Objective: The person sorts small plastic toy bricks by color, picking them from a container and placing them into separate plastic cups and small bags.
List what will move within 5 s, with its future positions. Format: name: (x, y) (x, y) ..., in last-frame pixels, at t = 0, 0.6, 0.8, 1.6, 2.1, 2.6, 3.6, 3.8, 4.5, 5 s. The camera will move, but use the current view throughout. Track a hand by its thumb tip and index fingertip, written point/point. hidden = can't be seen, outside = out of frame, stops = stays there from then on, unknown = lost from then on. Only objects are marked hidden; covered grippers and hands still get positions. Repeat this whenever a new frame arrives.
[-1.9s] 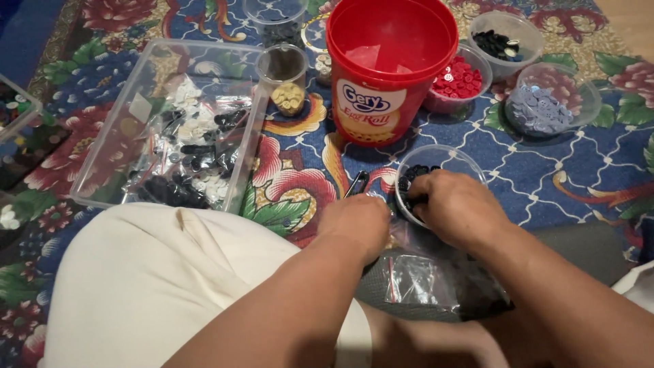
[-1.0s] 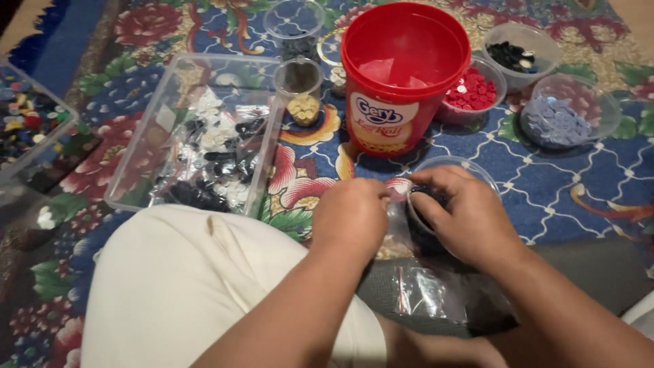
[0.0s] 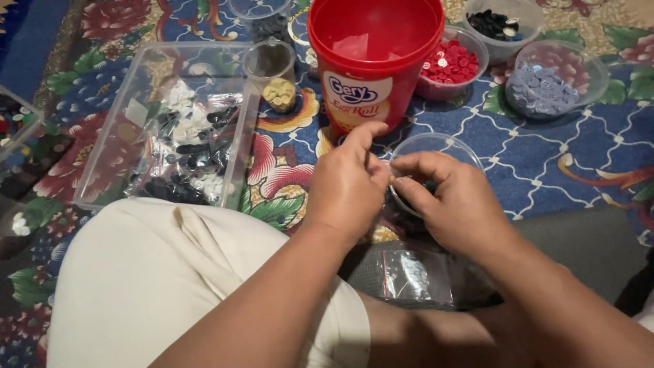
small clear zip bag: (389, 202) (390, 204) (390, 204) (373, 215) (379, 213) (384, 199) (402, 187) (393, 188) stops
left hand: (382, 173)/(385, 131) (388, 182)/(394, 130) (388, 187)/(394, 126) (383, 207)/(379, 192) (383, 200)/(390, 175) (382, 181)/(386, 161) (424, 200)/(412, 146) (411, 184)/(404, 155) (401, 166)/(389, 135) (407, 172)/(396, 137)
right hand: (400, 187)/(391, 169) (393, 186)/(390, 181) (393, 183)/(392, 182) (377, 193)/(381, 208) (389, 206)/(383, 196) (400, 189)/(391, 176) (411, 167)/(412, 151) (408, 162)/(407, 146) (442, 159)/(444, 152) (457, 143)/(443, 140)

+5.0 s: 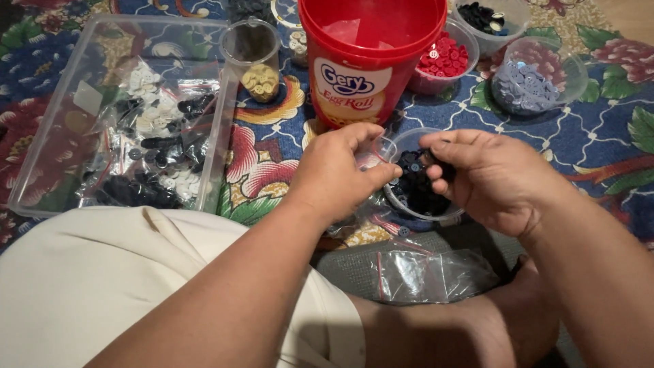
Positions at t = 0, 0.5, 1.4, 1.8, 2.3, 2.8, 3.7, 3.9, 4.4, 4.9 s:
handful of dark buttons: (439, 166) (432, 157) (407, 140) (439, 145) (428, 138) (415, 132) hidden hidden hidden hidden
left hand: (390, 174)/(378, 137) (394, 177)/(385, 139) (398, 179)/(388, 140) (399, 179)/(387, 141) (397, 180)/(390, 144) (403, 183)/(389, 147) (388, 171)/(375, 141) (387, 175)/(374, 146) (392, 173)/(380, 140) (392, 173)/(381, 135)
right hand: (440, 145)/(425, 142) (422, 132)/(412, 129) (423, 139)/(410, 129) (441, 140)/(426, 121) (418, 148)/(410, 123) (419, 120)/(421, 102) (431, 180)/(423, 163) (424, 196)/(409, 187) (433, 145)/(432, 145) (422, 137)/(412, 124)

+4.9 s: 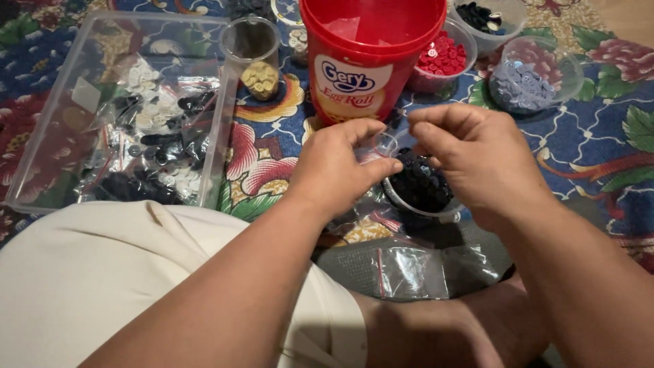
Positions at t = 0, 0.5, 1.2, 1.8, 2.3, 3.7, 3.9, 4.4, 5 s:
left hand: (390, 170)/(379, 132) (388, 172)/(375, 135) (392, 172)/(379, 137) (384, 178)/(376, 146) (389, 188)/(387, 157) (384, 186)/(376, 157) (386, 187)/(375, 153) (386, 190)/(380, 157) (382, 183)/(374, 155)
right hand: (420, 134)/(410, 121) (423, 157)/(420, 160) (421, 135)/(405, 116) (421, 173)/(417, 168) (398, 166)/(390, 167) (430, 178)/(425, 174) (434, 172)/(425, 162) (403, 177)/(387, 156) (419, 201)/(413, 194)

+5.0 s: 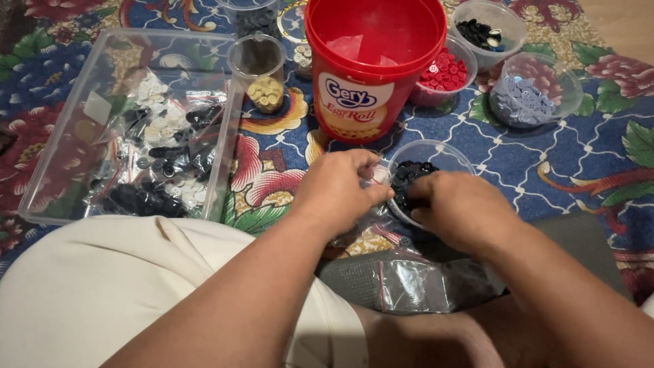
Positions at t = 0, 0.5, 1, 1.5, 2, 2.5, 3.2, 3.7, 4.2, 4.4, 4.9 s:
small clear zip bag: (374, 204) (373, 206) (374, 208) (374, 208) (376, 208) (376, 206) (374, 211) (376, 204) (373, 197) (362, 194) (365, 195)
left hand: (383, 196)/(375, 168) (382, 197)/(374, 171) (390, 205)/(386, 179) (388, 202)/(385, 181) (390, 200)/(386, 178) (390, 200)/(385, 181) (388, 204)/(387, 185) (383, 202)/(386, 183) (382, 177)/(382, 163) (374, 171)/(370, 155) (383, 173)/(377, 157)
right hand: (419, 213)/(413, 206) (421, 212)/(413, 209) (393, 187)/(384, 180) (398, 190)/(388, 187) (399, 186)/(391, 183) (399, 188)/(391, 184) (401, 190)/(392, 188) (399, 184)/(390, 178) (408, 165)/(399, 149) (414, 207)/(407, 191) (413, 198)/(412, 195)

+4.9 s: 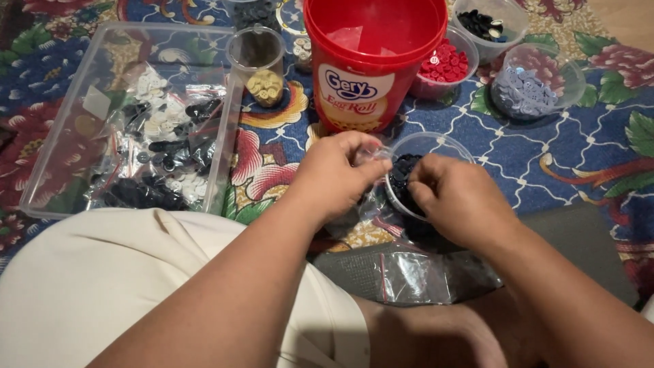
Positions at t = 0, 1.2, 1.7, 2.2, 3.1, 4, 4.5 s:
left hand: (386, 168)/(380, 152) (381, 175)/(374, 153) (384, 179)/(380, 151) (379, 175)/(380, 148) (377, 181)/(377, 149) (376, 183)/(378, 155) (378, 188)/(380, 160)
right hand: (416, 192)/(415, 190) (416, 183)/(414, 175) (414, 142)/(404, 134) (418, 205)/(413, 196) (412, 166)/(388, 142) (411, 155)/(410, 156) (409, 160)/(400, 162)

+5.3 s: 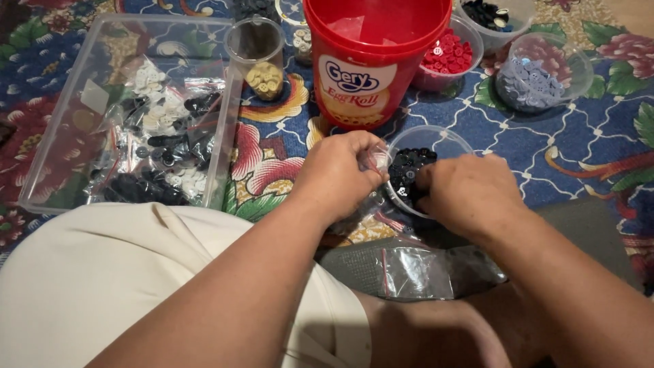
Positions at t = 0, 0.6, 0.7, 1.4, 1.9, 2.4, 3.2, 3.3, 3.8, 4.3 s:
right hand: (432, 202)/(429, 198) (412, 145)/(400, 139) (411, 146)/(398, 141) (429, 185)/(421, 169) (430, 178)/(424, 171) (405, 160)/(400, 157) (391, 163)/(390, 161) (393, 161)/(394, 160) (404, 166)/(390, 156) (423, 210)/(417, 204)

